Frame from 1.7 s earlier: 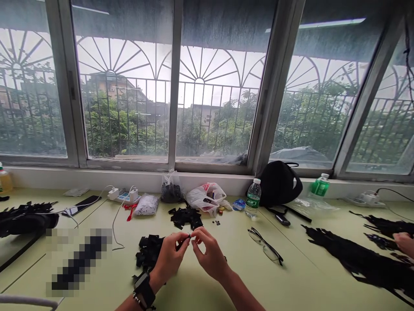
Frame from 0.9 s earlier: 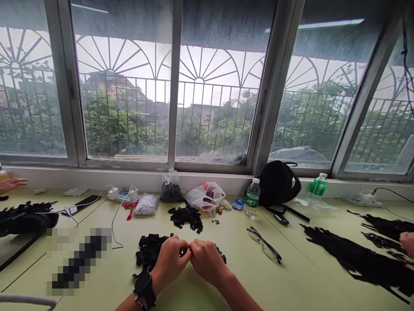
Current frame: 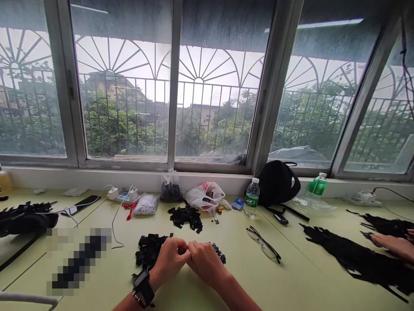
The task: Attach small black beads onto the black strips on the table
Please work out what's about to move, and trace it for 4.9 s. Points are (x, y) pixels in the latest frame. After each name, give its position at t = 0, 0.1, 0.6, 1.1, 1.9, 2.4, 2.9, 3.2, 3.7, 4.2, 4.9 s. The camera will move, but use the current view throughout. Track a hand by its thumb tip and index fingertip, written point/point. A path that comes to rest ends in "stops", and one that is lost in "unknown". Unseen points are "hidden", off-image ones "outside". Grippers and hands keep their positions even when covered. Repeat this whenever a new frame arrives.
short black strip: (184, 250) (185, 250) (179, 236) (188, 239) hidden hidden hidden hidden hidden hidden hidden
short black strip: hidden hidden hidden hidden (199, 229) (197, 227) (197, 230) (190, 238) (192, 237) (190, 240) (189, 236)
left hand: (188, 253)/(186, 261) (188, 253)/(187, 260) (185, 234)/(184, 245) (191, 239)/(190, 251) (180, 239)/(182, 241) (182, 243)/(185, 242) (186, 240)/(189, 237) (190, 241)/(194, 236) (192, 241)/(191, 248) (193, 244)/(194, 238) (190, 241)/(195, 234)
right hand: (187, 253)/(190, 256) (188, 253)/(191, 256) (193, 237)/(189, 243) (191, 240)/(190, 249) (214, 246)/(214, 249) (201, 239)/(196, 236) (200, 230)/(198, 230) (192, 238)/(191, 236) (192, 238)/(192, 237) (192, 237)/(193, 237) (192, 234)/(195, 237)

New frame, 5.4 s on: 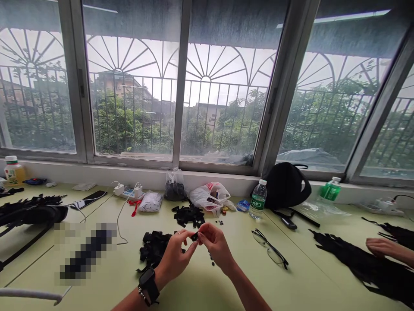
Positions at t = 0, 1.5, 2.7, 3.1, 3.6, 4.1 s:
short black strip: (195, 237) (187, 248) (182, 239) hidden hidden hidden
left hand: (197, 242)/(199, 239) (190, 250)/(184, 257) (191, 235)/(188, 246) (181, 240)/(183, 242) (187, 242)/(188, 244) (188, 244)/(189, 247)
right hand: (198, 233)/(201, 236) (196, 249)/(193, 251) (199, 237)/(198, 242) (217, 249)/(217, 249) (217, 248)/(213, 250) (207, 236)/(202, 235)

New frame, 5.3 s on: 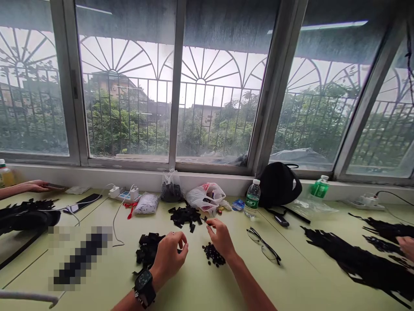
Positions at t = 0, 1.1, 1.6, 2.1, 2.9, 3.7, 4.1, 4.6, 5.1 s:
short black strip: hidden (208, 223) (206, 222) (195, 234) (188, 242) (185, 249) (186, 245) (186, 239) (188, 238)
left hand: (184, 245)/(185, 247) (185, 246)/(185, 248) (188, 235)/(190, 223) (194, 239)/(195, 245) (188, 245)/(189, 256) (187, 252)/(183, 260) (189, 245)/(186, 255) (187, 233)/(184, 247) (190, 237)/(188, 250)
right hand: (208, 227)/(205, 224) (210, 220)/(210, 221) (210, 222)/(208, 219) (201, 231)/(199, 229) (191, 247)/(191, 251) (191, 253)/(190, 254) (191, 248)/(191, 253) (190, 240)/(189, 244) (192, 242)/(191, 247)

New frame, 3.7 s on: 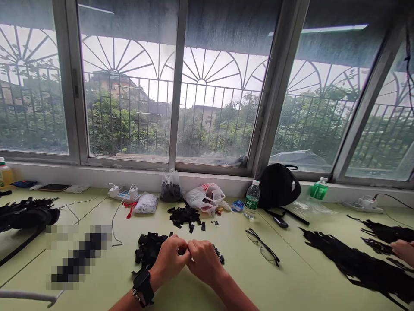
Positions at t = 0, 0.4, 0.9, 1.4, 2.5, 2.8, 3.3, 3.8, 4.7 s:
short black strip: (184, 249) (185, 245) (186, 239) (188, 238) (186, 239) (186, 240) hidden hidden hidden
left hand: (187, 252)/(183, 260) (189, 245)/(186, 255) (187, 233)/(183, 247) (190, 237)/(187, 250) (190, 235)/(186, 247) (190, 235)/(186, 248) (179, 238)/(175, 245) (184, 254)/(186, 258) (174, 255)/(175, 239)
right hand: (191, 253)/(190, 254) (190, 248)/(190, 253) (189, 241)/(189, 244) (191, 242)/(190, 247) (189, 240)/(188, 244) (188, 242)/(188, 246) (202, 235)/(205, 241) (211, 249)/(212, 250) (207, 236)/(205, 240)

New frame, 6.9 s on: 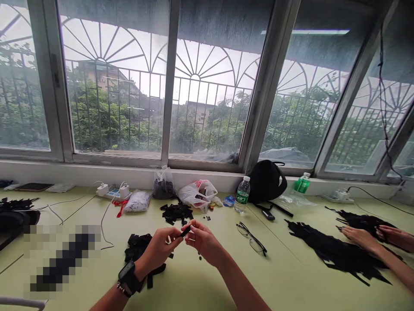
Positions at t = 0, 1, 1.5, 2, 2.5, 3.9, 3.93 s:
short black strip: (185, 232) (182, 234) (179, 234) (179, 239) (175, 243) (175, 250) (175, 250)
left hand: (186, 238)/(185, 242) (184, 236)/(183, 236) (180, 234)/(180, 241) (177, 242)/(179, 248) (175, 245)/(175, 251) (180, 244)/(175, 250) (180, 244)/(175, 250)
right hand: (192, 229)/(191, 230) (188, 233)/(188, 233) (184, 241)/(182, 243) (182, 242)/(180, 246) (180, 245)/(180, 248) (183, 248)/(178, 248) (182, 248)/(178, 248)

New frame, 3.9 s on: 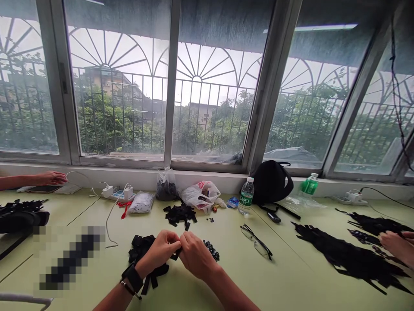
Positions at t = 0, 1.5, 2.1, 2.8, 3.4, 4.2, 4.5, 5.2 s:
short black strip: (187, 225) (187, 225) (187, 225) (186, 229) (185, 232) (184, 232) (180, 234) (180, 242)
left hand: (182, 245)/(178, 252) (171, 234)/(168, 241) (173, 240)/(177, 240) (176, 243)/(180, 244) (186, 236)/(186, 231) (184, 238)/(185, 238) (181, 235)/(185, 237) (181, 244)/(180, 254)
right hand: (185, 250)/(181, 249) (198, 237)/(198, 238) (206, 241)/(206, 243) (190, 240)/(189, 239) (187, 233)/(185, 229) (188, 229)/(188, 231) (187, 235)/(191, 239) (185, 246)/(184, 249)

